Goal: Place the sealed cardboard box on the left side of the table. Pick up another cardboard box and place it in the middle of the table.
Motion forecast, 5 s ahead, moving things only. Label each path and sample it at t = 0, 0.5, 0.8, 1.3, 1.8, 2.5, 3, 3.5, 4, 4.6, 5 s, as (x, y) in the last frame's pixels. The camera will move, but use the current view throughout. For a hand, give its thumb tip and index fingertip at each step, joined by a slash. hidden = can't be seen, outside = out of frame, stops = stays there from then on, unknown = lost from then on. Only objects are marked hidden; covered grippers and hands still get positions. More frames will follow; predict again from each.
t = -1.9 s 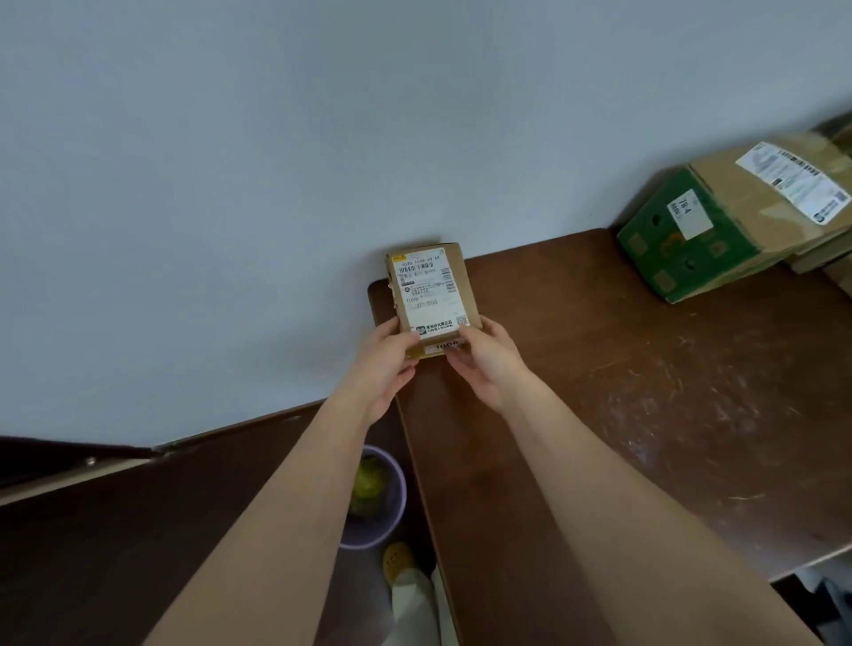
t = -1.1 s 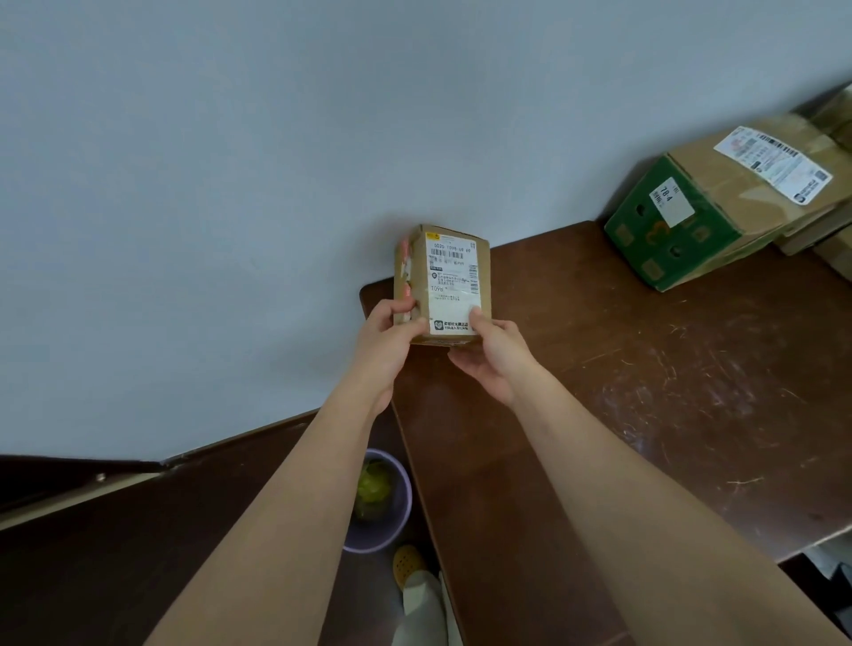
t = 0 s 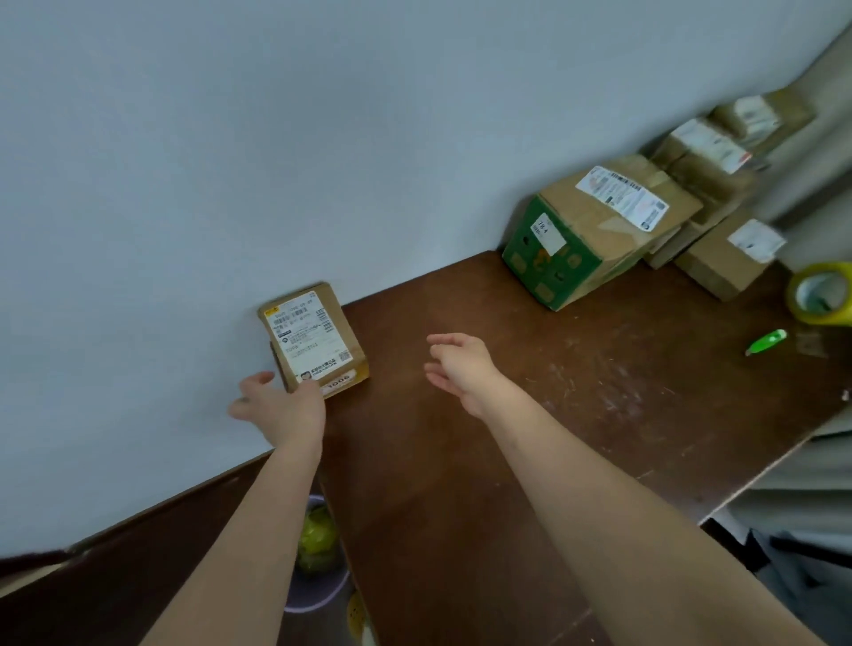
long taped cardboard box with barcode label: (763, 120) (763, 120) (763, 120) (763, 120) (762, 122) outside (828, 195) (769, 304) (760, 299) (816, 266) (830, 259)
left hand: (310, 388)/(275, 373) (563, 273)/(574, 254) (738, 246)/(767, 235) (820, 152)/(822, 133) (774, 111)/(744, 103) outside (827, 181)/(820, 166) (756, 292)/(749, 281) (779, 300)/(740, 295) (821, 270)/(796, 269) outside/(833, 248)
right hand: (437, 349)/(428, 338) (655, 261)/(646, 255) outside outside (849, 140)/(829, 129) outside outside (844, 240)/(832, 254) outside/(831, 247) outside outside

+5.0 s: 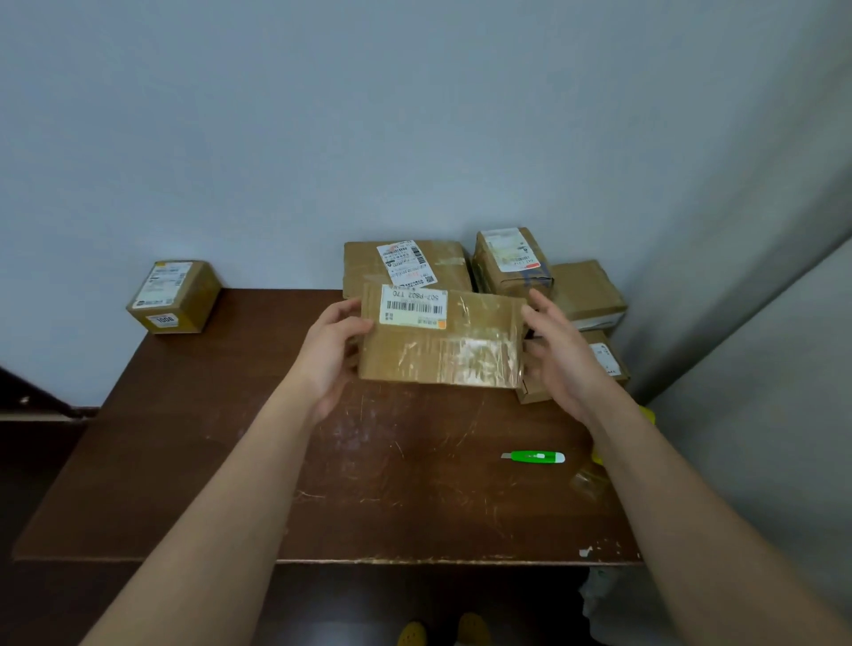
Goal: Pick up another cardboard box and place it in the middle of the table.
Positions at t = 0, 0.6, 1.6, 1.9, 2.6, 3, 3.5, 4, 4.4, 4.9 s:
long taped cardboard box with barcode label: (442, 336) (470, 350) (430, 331) (434, 332) (448, 337) (449, 344) (447, 366) (439, 407) (430, 403) (423, 407)
left hand: (370, 324)/(374, 303) (439, 317)/(427, 332) (370, 319)/(368, 316) (378, 313)/(363, 294) (393, 367)/(385, 308) (399, 357)/(387, 303) (408, 347)/(388, 322) (400, 385)/(376, 371) (388, 391)/(377, 377) (397, 377)/(377, 366)
right hand: (518, 311)/(523, 290) (525, 360)/(497, 355) (511, 305)/(488, 300) (502, 319)/(493, 306) (506, 385)/(508, 308) (507, 395)/(510, 320) (497, 418)/(506, 345) (479, 439)/(486, 370) (469, 410)/(483, 367) (468, 404)/(477, 379)

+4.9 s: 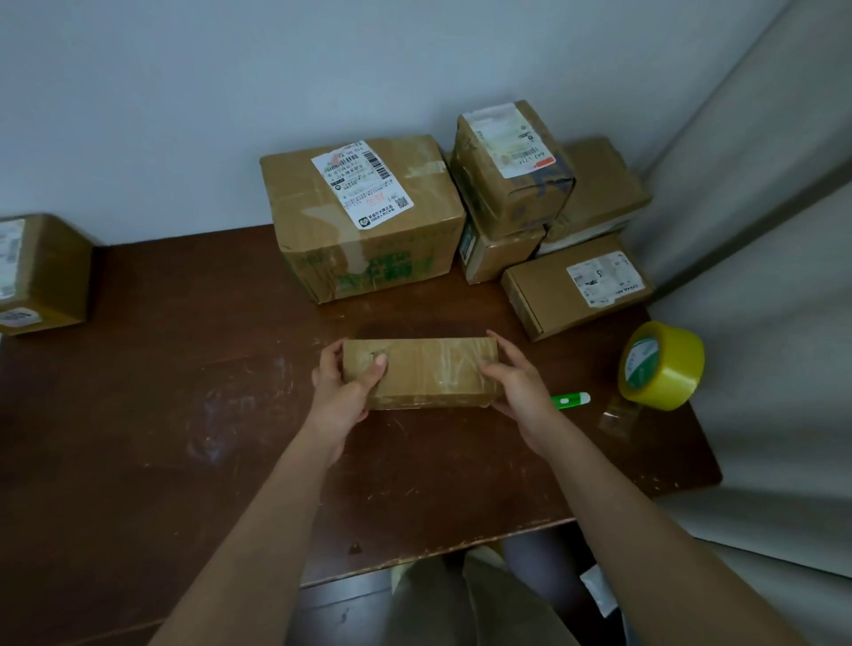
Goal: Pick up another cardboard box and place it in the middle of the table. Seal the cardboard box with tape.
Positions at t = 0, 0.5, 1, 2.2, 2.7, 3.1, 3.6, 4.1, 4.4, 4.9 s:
yellow roll of packing tape: (662, 365) (662, 365) (664, 366) (674, 377) (693, 371) (713, 327) (684, 314) (591, 313) (554, 295) (526, 287)
left hand: (384, 352)/(352, 337) (368, 330)/(339, 325) (559, 351)/(566, 333) (612, 419)/(608, 384) (626, 418)/(635, 417) (632, 398)/(633, 377) (607, 383)/(596, 357) (552, 370)/(540, 365) (479, 378)/(487, 380) (448, 354)/(447, 362)
right hand: (480, 367)/(484, 330) (559, 353)/(561, 337) (680, 343)/(709, 332) (657, 401)/(660, 396) (681, 385)/(678, 386) (722, 329)/(685, 326) (713, 288)/(669, 304) (633, 283)/(563, 302) (577, 282)/(510, 290) (566, 260)/(496, 275)

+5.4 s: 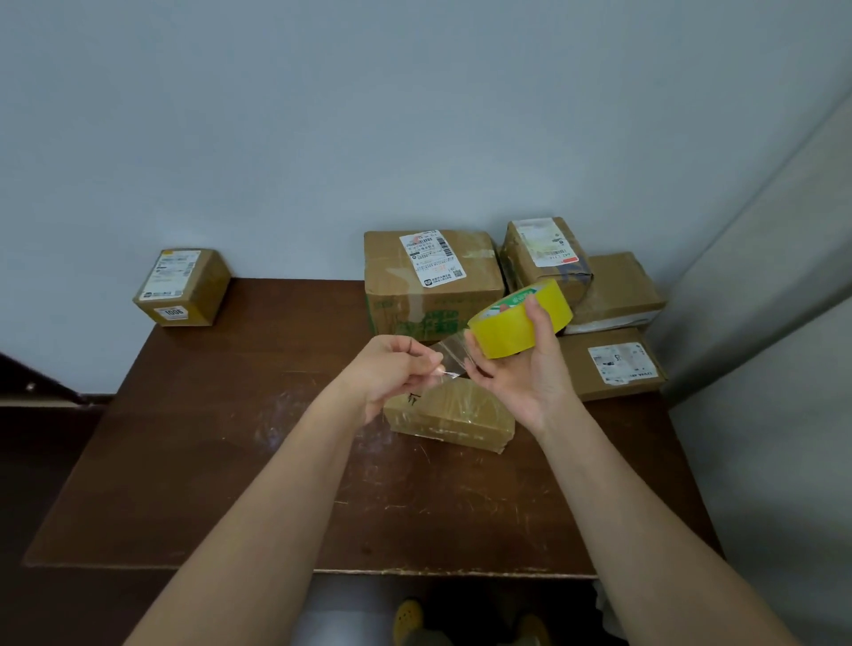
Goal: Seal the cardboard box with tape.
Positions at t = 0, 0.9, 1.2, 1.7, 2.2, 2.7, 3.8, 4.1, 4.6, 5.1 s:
yellow roll of packing tape: (520, 317) (487, 332) (485, 319) (490, 339) (506, 311) (501, 354) (497, 342) (461, 324) (460, 330) (459, 330)
left hand: (441, 361)/(439, 362) (418, 372)/(413, 376) (412, 355)/(409, 367) (423, 389)/(420, 397) (418, 386)/(419, 390) (430, 419)/(414, 380) (410, 405)/(398, 410) (380, 412)/(386, 419) stops
right hand: (518, 300)/(492, 310) (472, 317)/(457, 328) (468, 315)/(458, 318) (481, 333)/(472, 329) (485, 307)/(481, 304) (492, 344)/(484, 350) (473, 342)/(478, 339) (429, 328)/(444, 324) (423, 331)/(448, 334) (425, 333)/(447, 337)

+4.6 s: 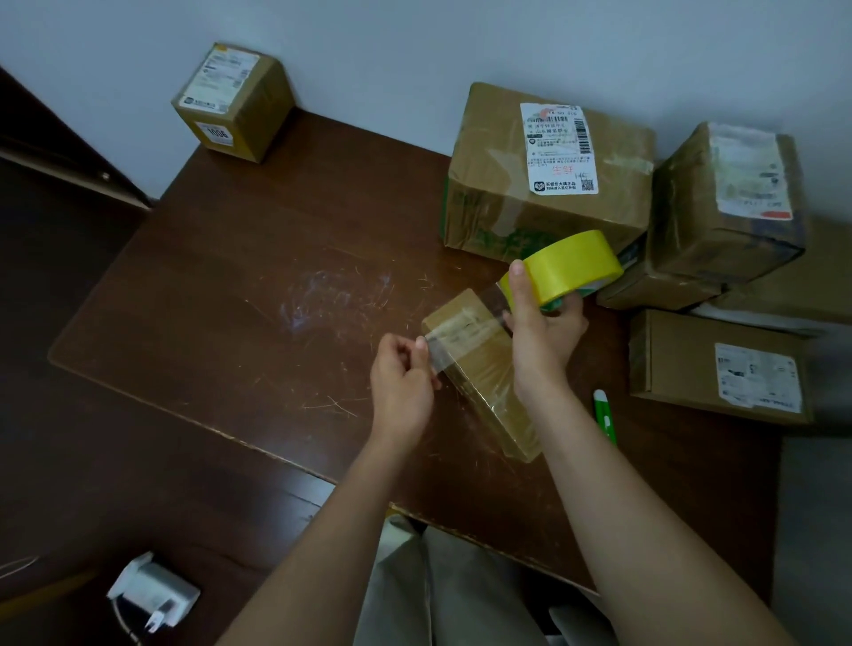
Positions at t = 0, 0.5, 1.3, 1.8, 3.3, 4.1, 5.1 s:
long taped cardboard box with barcode label: (485, 374) (485, 374) (485, 374) (485, 374) (486, 379) (479, 391) (478, 391)
yellow roll of packing tape: (562, 272) (559, 271) (554, 274) (554, 273) (565, 289) (574, 318) (549, 331)
left hand: (417, 335)/(421, 354) (422, 337)/(426, 354) (430, 341)/(439, 358) (424, 355)/(429, 355) (446, 292)/(459, 295) (447, 292)/(471, 302) (454, 285)/(465, 301)
right hand: (512, 260)/(540, 268) (513, 263)/(536, 271) (510, 264)/(522, 280) (510, 264)/(518, 281) (520, 274)/(526, 285) (538, 304)/(567, 302) (526, 313)/(520, 337)

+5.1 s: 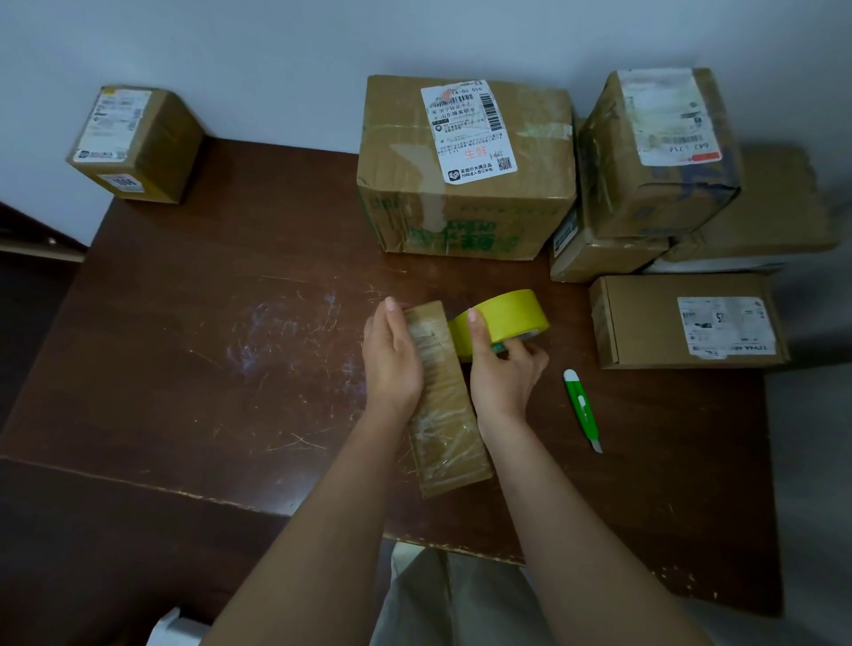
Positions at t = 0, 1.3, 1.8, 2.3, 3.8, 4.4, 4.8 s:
long taped cardboard box with barcode label: (441, 398) (415, 413) (397, 428) (398, 434) (403, 430) (409, 435) (410, 436)
yellow roll of packing tape: (499, 324) (481, 327) (448, 331) (458, 335) (497, 364) stops
left hand: (387, 297)/(408, 308) (430, 342)/(368, 309) (407, 389)/(340, 324) (411, 404)/(351, 339) (387, 410)/(336, 349) (396, 343)/(397, 347) (437, 328)/(417, 352)
right hand: (470, 310)/(473, 335) (427, 316)/(436, 306) (394, 317)/(407, 311) (412, 327)/(428, 308) (435, 357)/(453, 355) (473, 354)/(477, 366) (464, 347)/(471, 330)

